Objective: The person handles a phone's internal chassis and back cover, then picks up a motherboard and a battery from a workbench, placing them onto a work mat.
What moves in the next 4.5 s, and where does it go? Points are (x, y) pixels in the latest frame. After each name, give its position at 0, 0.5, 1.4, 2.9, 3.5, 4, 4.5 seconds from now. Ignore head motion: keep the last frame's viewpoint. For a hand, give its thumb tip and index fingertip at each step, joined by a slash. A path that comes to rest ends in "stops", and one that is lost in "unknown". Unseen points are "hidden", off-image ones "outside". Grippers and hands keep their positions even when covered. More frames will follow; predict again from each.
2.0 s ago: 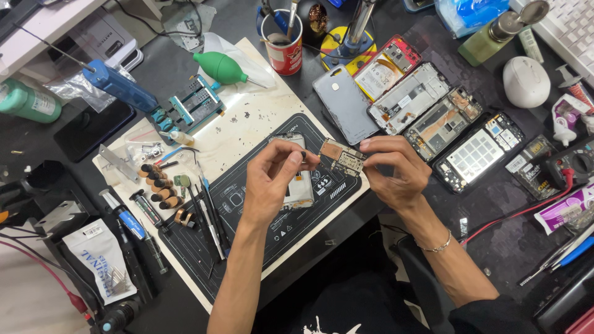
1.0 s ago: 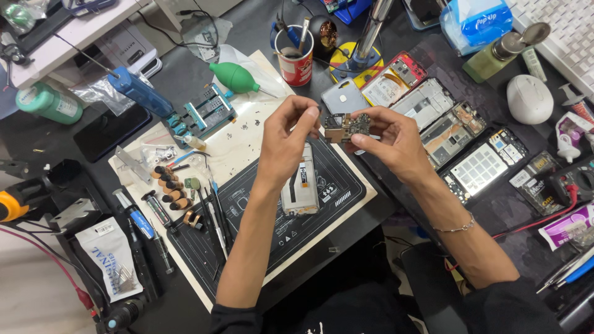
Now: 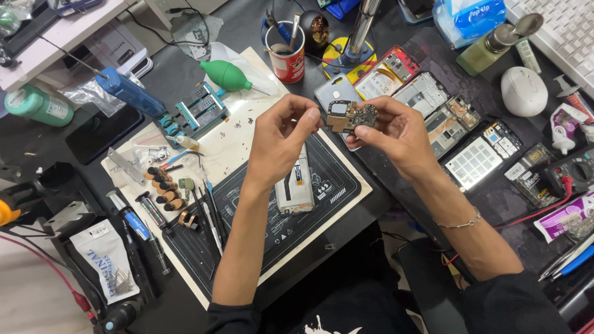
phone motherboard: (351, 117) (356, 115) (358, 116) (355, 126) (353, 128) (358, 129) (363, 130)
left hand: (316, 113)/(319, 113) (324, 117)/(327, 115) (319, 114)/(326, 105) (328, 126)/(336, 115) (331, 129)/(329, 111) (336, 131)/(335, 119) (342, 134)/(341, 120)
right hand: (360, 130)/(356, 109) (361, 130)/(362, 112) (363, 129)/(365, 110) (364, 133)/(352, 127) (360, 136)/(350, 135) stops

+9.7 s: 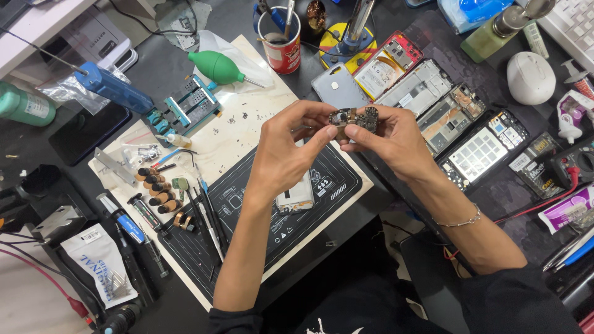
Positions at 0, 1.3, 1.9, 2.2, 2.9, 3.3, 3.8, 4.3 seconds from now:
right hand: (351, 129)/(345, 123) (350, 131)/(347, 115) (351, 124)/(346, 111) (348, 124)/(345, 112) (355, 120)/(352, 112) (352, 121)/(352, 115) (351, 121)/(351, 115) (344, 123)/(345, 117)

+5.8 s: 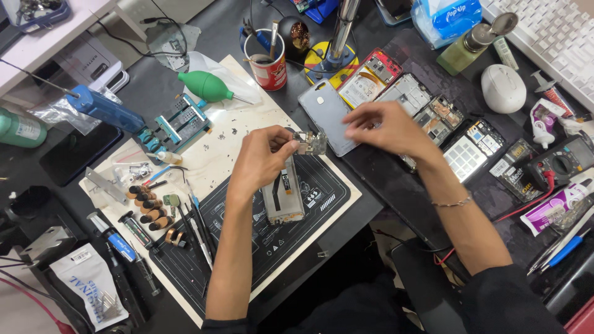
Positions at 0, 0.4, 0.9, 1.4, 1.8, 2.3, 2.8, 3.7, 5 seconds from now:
phone motherboard: (309, 143) (313, 153) (319, 157) (320, 152) (318, 146) stops
white phone battery with yellow edges: (362, 87) (362, 87) (362, 87) (362, 87) (371, 75) (368, 73) (368, 73) (398, 36) (379, 62)
small black phone speaker module: hidden hidden (345, 103) (345, 103) (345, 103) (345, 103) (345, 103) (340, 104) (314, 85)
left hand: (296, 143)/(292, 140) (298, 147)/(296, 145) (305, 151)/(301, 148) (308, 140)/(302, 135) (331, 107)/(337, 90) (331, 102)/(342, 88) (333, 101)/(340, 90) (336, 107)/(340, 93) (309, 78)/(306, 73)
right hand: (348, 136)/(344, 123) (348, 125)/(356, 110) (351, 127)/(352, 116) (360, 127)/(370, 112) (369, 103)/(390, 69) (359, 105)/(389, 70) (363, 105)/(392, 71) (414, 53)/(427, 42) (395, 70)/(396, 57)

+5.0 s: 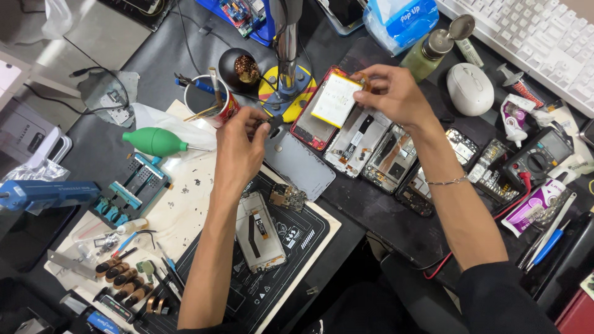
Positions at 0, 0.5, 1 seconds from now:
white phone battery with yellow edges: (336, 100) (324, 106) (322, 109)
small black phone speaker module: (275, 125) (299, 131) (298, 128)
left hand: (267, 124)/(263, 118) (287, 129)/(285, 122) (289, 126)/(287, 119)
right hand: (356, 97)/(354, 80) (343, 98)/(341, 84) (342, 90)/(337, 81)

